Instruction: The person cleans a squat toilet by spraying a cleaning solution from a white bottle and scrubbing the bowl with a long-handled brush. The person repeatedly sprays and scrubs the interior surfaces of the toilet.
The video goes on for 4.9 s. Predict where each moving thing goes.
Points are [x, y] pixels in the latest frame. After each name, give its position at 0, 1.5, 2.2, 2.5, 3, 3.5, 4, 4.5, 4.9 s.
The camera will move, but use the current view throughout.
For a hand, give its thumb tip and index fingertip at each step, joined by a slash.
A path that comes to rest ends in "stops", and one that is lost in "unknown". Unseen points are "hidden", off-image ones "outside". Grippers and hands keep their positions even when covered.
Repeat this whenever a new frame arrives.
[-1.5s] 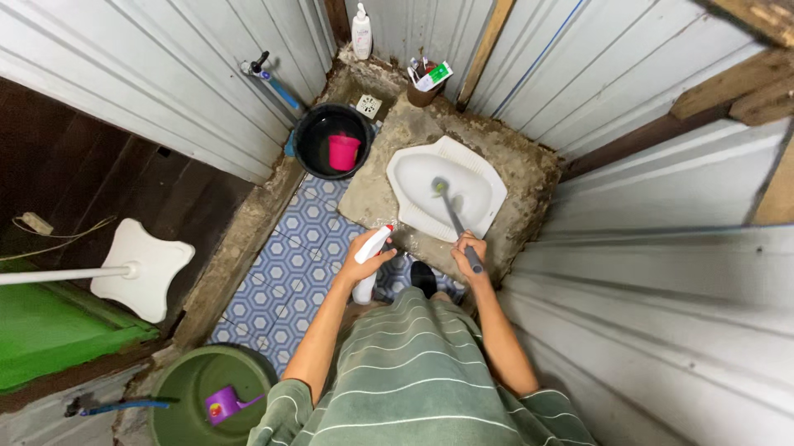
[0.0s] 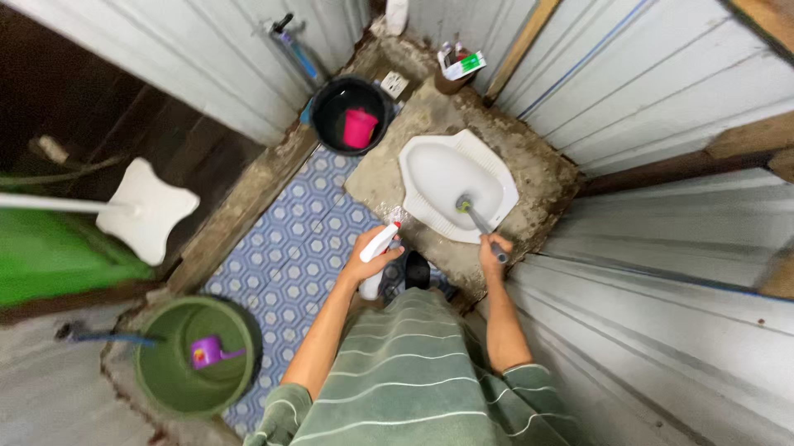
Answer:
white spray bottle with red nozzle: [373, 251] [365, 249] [368, 258] [385, 255] [395, 241] [384, 248] [381, 252] [393, 254] [387, 259]
gray long-handled toilet brush: [481, 227] [491, 252] [488, 246] [487, 257] [485, 256] [482, 251] [479, 251] [487, 252] [494, 254]
left hand: [402, 252]/[396, 242] [389, 247]/[378, 242] [392, 259]/[382, 249] [406, 261]/[398, 251] [417, 244]/[413, 239] [412, 247]/[398, 246] [412, 251]/[398, 250] [424, 258]/[408, 258] [416, 264]/[401, 266]
right hand: [482, 229]/[487, 240] [492, 259]/[500, 269] [485, 250]/[495, 261] [483, 264]/[495, 276] [477, 266]/[488, 276] [472, 264]/[482, 272] [467, 266]/[477, 273] [478, 268]/[489, 276] [487, 266]/[498, 276]

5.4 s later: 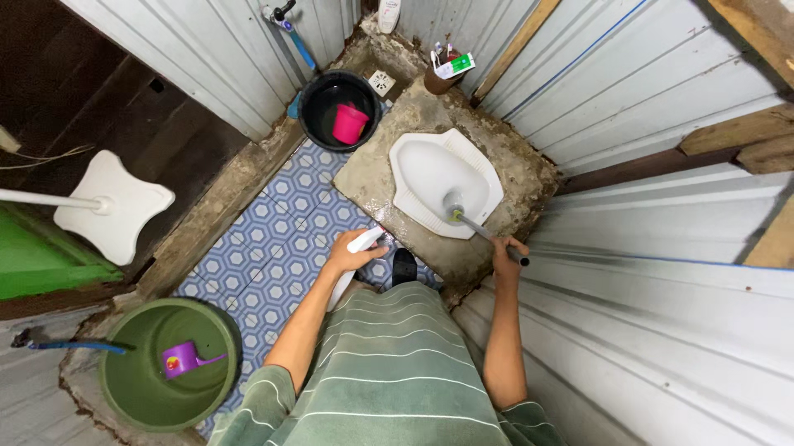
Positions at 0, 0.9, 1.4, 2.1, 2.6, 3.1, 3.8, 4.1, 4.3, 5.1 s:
white spray bottle with red nozzle: [357, 247] [270, 239] [253, 247] [308, 232] [333, 236] [331, 242] [325, 235] [327, 230] [329, 226] [346, 227]
gray long-handled toilet brush: [486, 235] [390, 217] [381, 213] [415, 194] [424, 188] [420, 186] [425, 191] [433, 190] [431, 197] [423, 201]
left hand: [386, 251]/[374, 246] [299, 239]/[294, 231] [280, 241]/[274, 232] [332, 228]/[327, 214] [354, 230]/[348, 218] [353, 236]/[346, 224] [350, 233]/[343, 217] [352, 231]/[347, 217] [355, 228]/[352, 211] [369, 230]/[367, 217]
right hand: [495, 237]/[504, 252] [408, 231]/[402, 239] [393, 220]/[396, 240] [416, 205]/[429, 220] [423, 203]/[440, 211] [416, 207]/[432, 214] [424, 208]/[438, 219] [431, 207]/[439, 223] [429, 207]/[437, 225] [411, 223]/[420, 235]

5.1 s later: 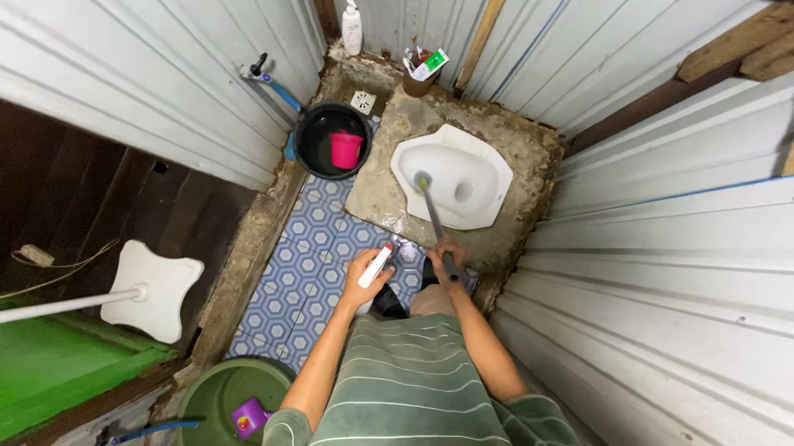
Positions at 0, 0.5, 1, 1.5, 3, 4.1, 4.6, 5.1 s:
white spray bottle with red nozzle: [371, 273] [378, 265] [387, 259] [388, 250] [376, 256] [333, 276] [331, 273] [360, 275]
gray long-handled toilet brush: [437, 225] [450, 220] [463, 230] [460, 236] [455, 220] [430, 229] [428, 234] [435, 230]
left hand: [393, 270]/[387, 258] [401, 259]/[396, 246] [413, 256]/[408, 243] [415, 246]/[408, 232] [401, 251]/[393, 238] [358, 274]/[354, 261] [357, 274]/[353, 261] [385, 275]/[382, 263]
right hand: [431, 249]/[442, 258] [435, 252]/[448, 256] [455, 258]/[468, 262] [454, 264]/[471, 265] [454, 251]/[468, 253] [425, 247]/[435, 257] [426, 254]/[436, 264] [424, 261]/[438, 265]

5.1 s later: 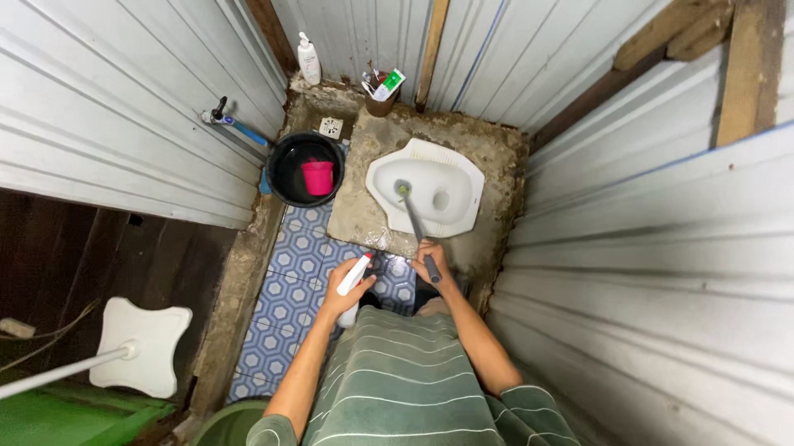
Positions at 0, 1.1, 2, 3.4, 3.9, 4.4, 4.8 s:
white spray bottle with red nozzle: [350, 281] [387, 272] [384, 267] [383, 266] [309, 251] [268, 243] [268, 244]
gray long-handled toilet brush: [418, 230] [453, 238] [447, 224] [473, 198] [425, 193] [381, 205] [369, 214]
left hand: [374, 278]/[370, 267] [410, 267]/[404, 256] [408, 264]/[402, 254] [409, 264]/[405, 253] [334, 252]/[331, 240] [290, 249]/[291, 236] [291, 251]/[293, 238]
right hand: [411, 261]/[425, 263] [448, 268]/[460, 268] [442, 257]/[456, 260] [476, 199]/[486, 212] [446, 196]/[449, 208] [397, 209]/[397, 221] [378, 227]/[382, 239]

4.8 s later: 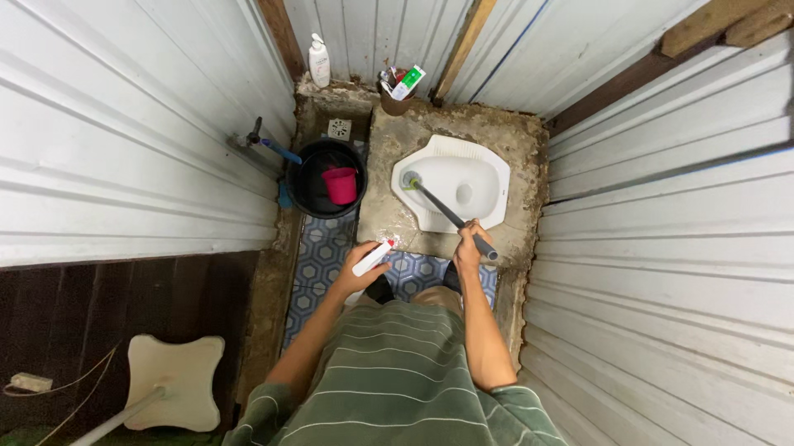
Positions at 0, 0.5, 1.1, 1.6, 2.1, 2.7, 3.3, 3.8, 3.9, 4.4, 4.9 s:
white spray bottle with red nozzle: [366, 263] [362, 261] [352, 261] [351, 261] [346, 262] [358, 259] [388, 248] [437, 247] [445, 245] [467, 255] [469, 256]
gray long-handled toilet brush: [450, 217] [431, 223] [439, 218] [431, 219] [421, 221] [432, 209] [476, 197] [490, 183] [492, 183] [512, 181] [530, 191]
left hand: [391, 265]/[389, 252] [385, 263]/[383, 251] [377, 262]/[373, 248] [374, 262]/[371, 250] [369, 262]/[365, 250] [381, 259]/[378, 244] [412, 248]/[407, 237] [460, 244]/[454, 233] [468, 241]/[461, 231] [490, 245]/[481, 236] [493, 245]/[483, 236]
right hand: [462, 228]/[468, 239] [430, 245]/[440, 254] [430, 239]/[437, 246] [420, 236]/[428, 241] [414, 241]/[425, 246] [421, 232]/[431, 237] [461, 209]/[469, 214] [483, 205]/[494, 204] [488, 204]/[500, 204] [523, 185]/[534, 193] [534, 181]/[539, 188]

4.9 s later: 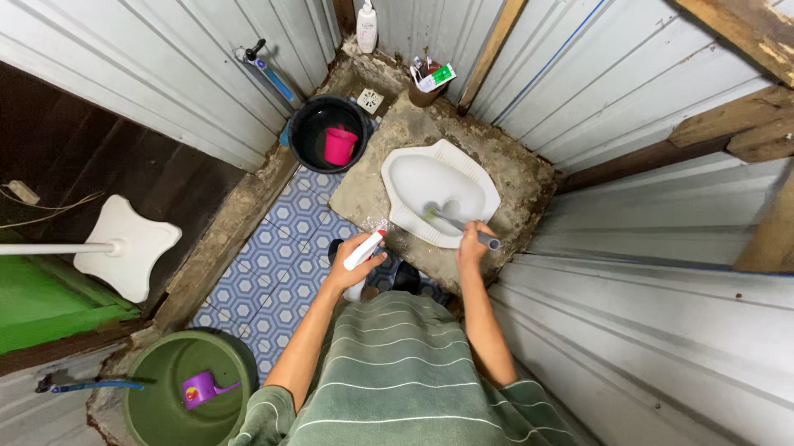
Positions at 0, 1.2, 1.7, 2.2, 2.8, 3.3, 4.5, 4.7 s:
white spray bottle with red nozzle: [357, 256] [348, 249] [355, 242] [352, 238] [347, 235] [342, 235] [346, 250] [348, 253]
gray long-handled toilet brush: [460, 227] [454, 238] [442, 229] [435, 227] [424, 219] [404, 216] [426, 269] [429, 277]
left hand: [385, 257]/[381, 245] [372, 253]/[366, 246] [377, 248]/[370, 237] [373, 243]/[367, 237] [371, 238]/[361, 230] [366, 233]/[355, 231] [370, 257]/[358, 248] [371, 260]/[358, 255]
right hand: [469, 220]/[469, 228] [457, 240]/[465, 253] [450, 241]/[455, 253] [440, 240]/[450, 250] [417, 241]/[429, 247] [396, 241]/[410, 243] [421, 285]/[431, 295] [421, 297]/[432, 307]

